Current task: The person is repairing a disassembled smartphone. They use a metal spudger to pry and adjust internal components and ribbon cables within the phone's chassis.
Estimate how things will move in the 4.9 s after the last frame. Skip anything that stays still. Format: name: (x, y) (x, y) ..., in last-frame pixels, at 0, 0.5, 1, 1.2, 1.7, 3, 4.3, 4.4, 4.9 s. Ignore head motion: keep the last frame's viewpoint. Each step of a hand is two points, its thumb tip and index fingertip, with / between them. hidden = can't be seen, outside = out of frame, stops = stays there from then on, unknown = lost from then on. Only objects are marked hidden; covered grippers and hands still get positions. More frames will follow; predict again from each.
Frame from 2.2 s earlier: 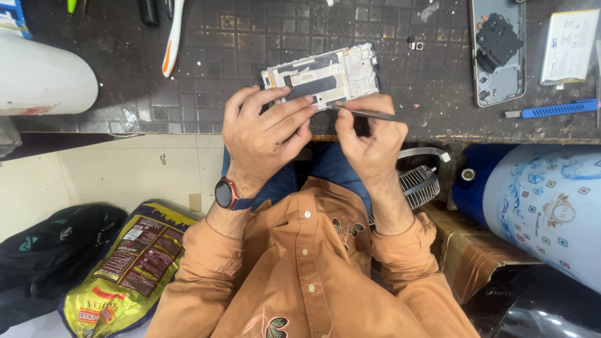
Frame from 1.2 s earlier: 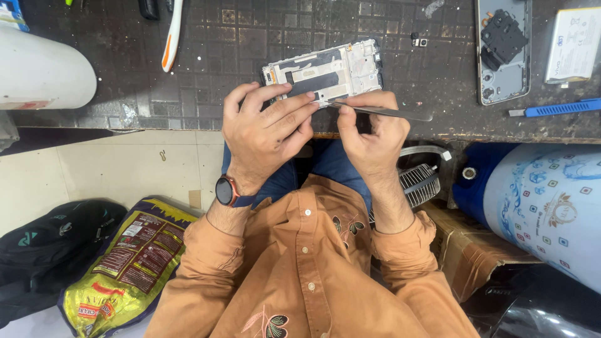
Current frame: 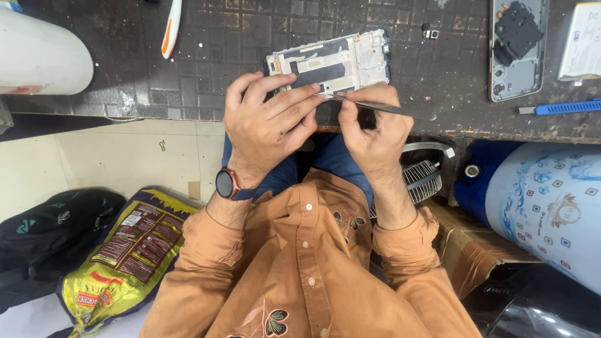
left hand: (312, 107)/(318, 94) (312, 107)/(317, 95) (311, 107)/(317, 95) (311, 107)/(317, 95) (310, 106)/(316, 95) (309, 104)/(311, 97) (301, 103)/(300, 102) stops
right hand: (347, 99)/(357, 95) (344, 100)/(354, 95) (345, 99)/(355, 94) (343, 101)/(352, 96) (343, 100)/(352, 95) (338, 99)/(346, 95) stops

